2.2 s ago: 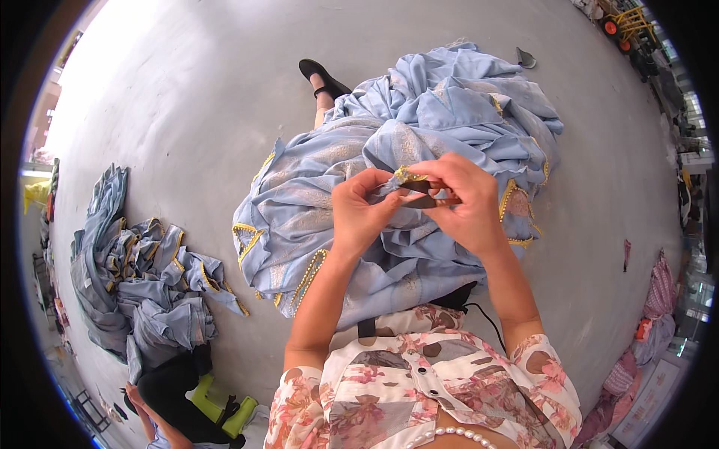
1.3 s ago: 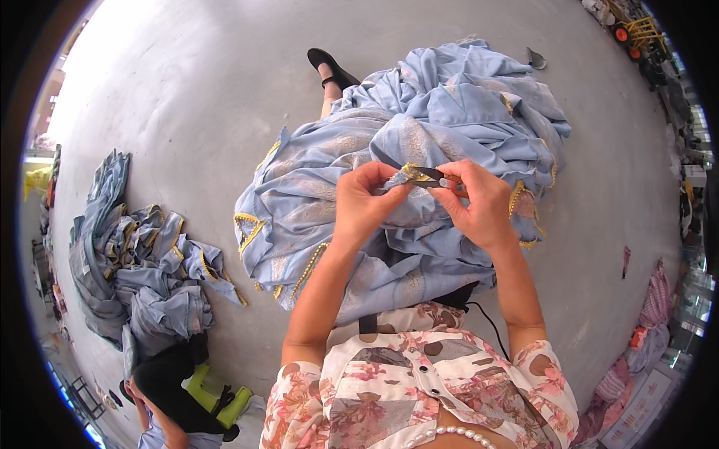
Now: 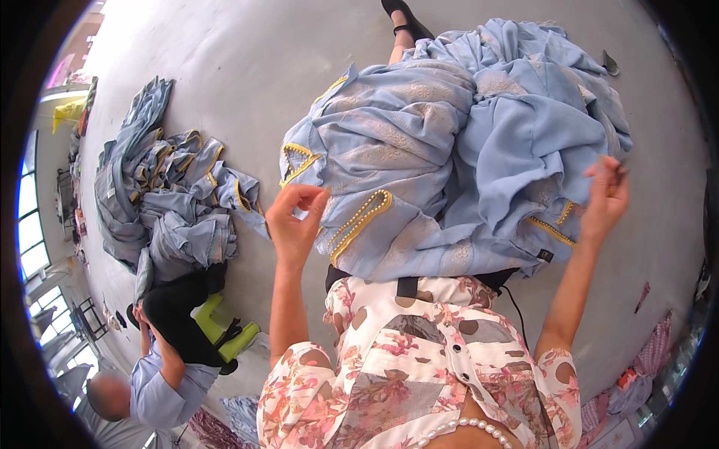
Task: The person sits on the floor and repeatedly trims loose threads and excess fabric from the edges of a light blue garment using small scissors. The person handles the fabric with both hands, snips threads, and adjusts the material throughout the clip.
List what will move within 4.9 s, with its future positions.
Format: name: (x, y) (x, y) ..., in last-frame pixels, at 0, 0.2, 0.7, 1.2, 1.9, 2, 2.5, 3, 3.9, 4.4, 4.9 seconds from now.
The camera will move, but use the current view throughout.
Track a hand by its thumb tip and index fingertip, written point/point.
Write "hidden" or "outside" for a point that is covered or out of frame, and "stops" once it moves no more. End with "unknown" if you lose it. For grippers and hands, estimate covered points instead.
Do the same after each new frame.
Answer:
small black thread scissors: (619, 174) (440, 195) (457, 202) (435, 224) (422, 195) (417, 195) (451, 167) (536, 161) (468, 183) (496, 159) (485, 174)
light blue garment with gold beaded trim: (416, 180) (416, 180) (403, 182) (399, 170) (398, 169) (397, 169) (397, 164) (403, 158) (403, 151) (407, 149) (409, 147)
left hand: (324, 192)/(319, 192) (324, 218)/(317, 218) (337, 245)/(323, 235) (387, 211)/(381, 183) (377, 180)/(389, 184) (380, 181)/(392, 186) (402, 201)/(402, 198) (385, 202)/(376, 172) (439, 188)/(441, 163) (451, 180)/(454, 164) (441, 181)/(448, 168)
right hand: (600, 167)/(600, 160) (430, 198)/(433, 184) (432, 204)/(433, 194) (430, 208)/(424, 198) (421, 205)/(432, 186) (417, 205)/(429, 188) (436, 168)/(443, 158) (509, 157)/(518, 156) (448, 179)/(449, 173) (469, 156)/(469, 167) (476, 179)/(483, 166)

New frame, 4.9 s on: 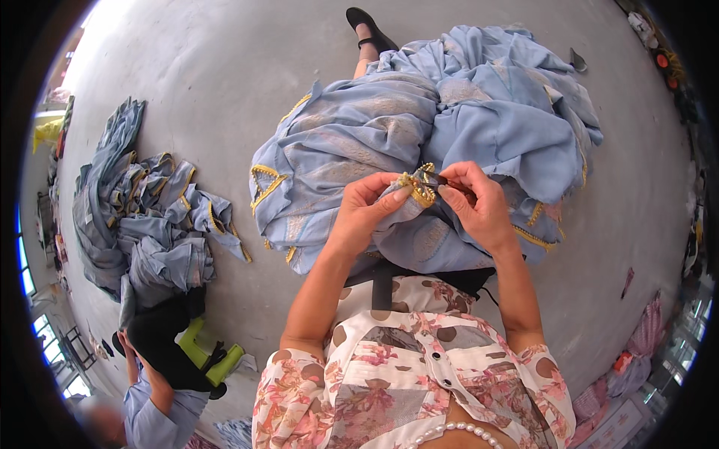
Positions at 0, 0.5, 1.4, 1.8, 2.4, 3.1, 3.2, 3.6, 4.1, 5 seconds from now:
small black thread scissors: (448, 184) (438, 192) (433, 192) (434, 195) (449, 199) (434, 216) (456, 209) (536, 179) (611, 209) (444, 114)
light blue garment with gold beaded trim: (371, 163) (371, 164) (369, 165) (368, 163) (370, 167) (372, 168) (372, 168) (367, 155) (349, 176) (343, 168)
left hand: (404, 194)/(410, 181) (417, 206)/(421, 193) (411, 207)/(411, 191) (410, 220)/(407, 156) (409, 225)/(416, 209) (401, 236)/(406, 221) (402, 236)/(408, 221) (407, 194)/(412, 168) (268, 188)/(259, 187) (379, 231)/(370, 239)
right hand: (439, 189)/(446, 176) (430, 190)/(442, 185) (427, 196)/(438, 187) (417, 208)/(424, 188) (429, 188)/(434, 187) (427, 220)/(435, 213) (437, 209)/(442, 199) (522, 183)/(522, 176) (585, 188)/(586, 177) (417, 128)/(416, 122)

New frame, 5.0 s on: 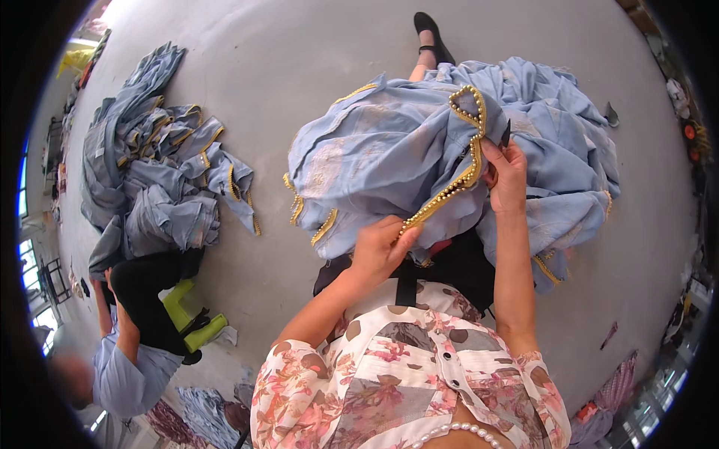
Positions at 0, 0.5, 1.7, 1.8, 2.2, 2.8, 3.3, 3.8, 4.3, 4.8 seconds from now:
small black thread scissors: (504, 139) (505, 180) (392, 188) (405, 229) (423, 238) (431, 199) (460, 161) (448, 206) (440, 199) (428, 196)
left hand: (418, 232)/(405, 238) (314, 210)/(306, 217) (321, 165)/(365, 175) (325, 167)/(365, 173) (345, 187)/(368, 182) (355, 201)/(375, 195) (380, 203)/(380, 197) (371, 205)/(374, 204) (374, 210)/(374, 207) (404, 239)/(407, 228)
right hand: (478, 145)/(477, 139) (483, 183)/(481, 181) (401, 188)/(399, 171) (416, 213)/(410, 200) (428, 228)/(421, 218) (420, 196)/(418, 188) (434, 166)/(431, 166) (436, 204)/(447, 197) (428, 194)/(441, 190) (420, 194)/(427, 185)

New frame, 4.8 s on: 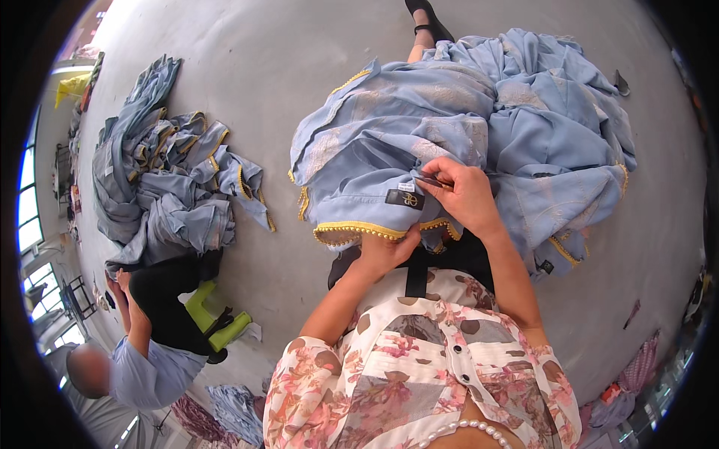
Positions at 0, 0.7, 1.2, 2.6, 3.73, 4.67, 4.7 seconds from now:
small black thread scissors: (431, 182) (484, 211) (540, 282) (471, 198) (484, 186) (482, 199) (483, 197)
light blue garment with gold beaded trim: (393, 157) (401, 164) (428, 170) (425, 165) (429, 159) stops
left hand: (411, 227)/(413, 216) (435, 278)/(444, 242) (343, 108)/(328, 92) (420, 214)/(413, 194) (426, 214)/(428, 201) (413, 214)/(420, 204) (411, 213)/(418, 203)
right hand: (423, 180)/(430, 170) (475, 210)/(471, 197) (541, 286)/(532, 277) (454, 197)/(454, 189) (448, 185)/(451, 191) (468, 183)/(467, 180) (476, 179)/(473, 175)

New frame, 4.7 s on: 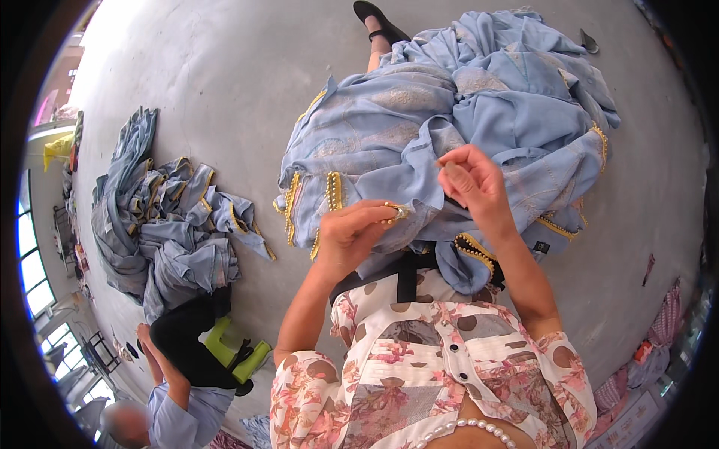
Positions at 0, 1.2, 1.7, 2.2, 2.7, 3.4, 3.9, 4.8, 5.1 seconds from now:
small black thread scissors: (454, 193) (482, 128) (434, 181) (444, 213) (404, 98) (457, 172) (441, 154) (432, 183) (441, 173)
light blue garment with gold beaded trim: (391, 163) (391, 160) (387, 139) (385, 153) (371, 155) (384, 158) (376, 155) stops
left hand: (387, 222)/(391, 212) (336, 106)/(331, 99) (305, 55)/(302, 56) (287, 80)/(289, 80) (404, 210)/(399, 193) (341, 192)/(336, 188) (393, 196)/(384, 176) (387, 209)/(379, 197) (384, 216)/(370, 210)
right hand: (442, 177)/(440, 173) (467, 126)/(456, 138) (430, 179)/(435, 171) (421, 217)/(429, 226) (397, 101)/(380, 108) (430, 181)/(431, 178) (412, 161)/(421, 161) (404, 193)/(406, 195) (410, 180)/(412, 184)

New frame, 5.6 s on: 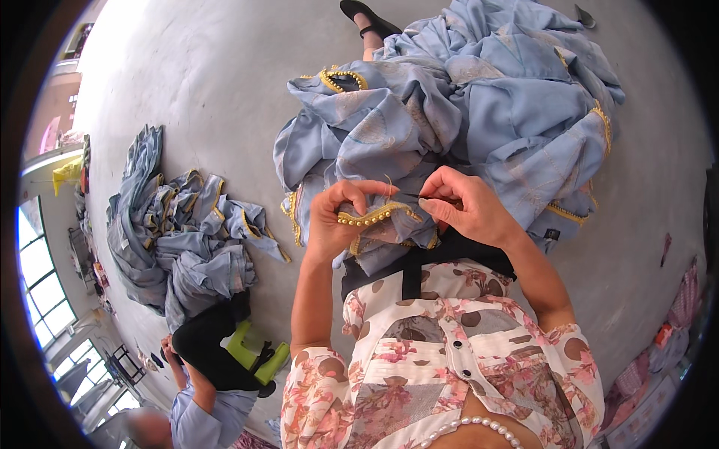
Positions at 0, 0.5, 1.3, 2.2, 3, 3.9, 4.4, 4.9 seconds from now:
small black thread scissors: (433, 201) (430, 202) (405, 212) (436, 206) (408, 201) (415, 206) (403, 217) (405, 214)
left hand: (380, 217)/(357, 214) (389, 225)/(366, 220) (396, 225)/(376, 202) (365, 214)/(337, 215) (367, 223)/(339, 222) (357, 221)/(349, 207) (369, 225)/(354, 216) (370, 223)/(358, 215)
right hand: (422, 206)/(429, 197) (411, 210)/(422, 204) (399, 228)/(408, 202) (430, 215)/(435, 205) (386, 221)/(390, 218) (410, 208)/(414, 203) (394, 218)/(403, 212) (398, 225)/(406, 210)

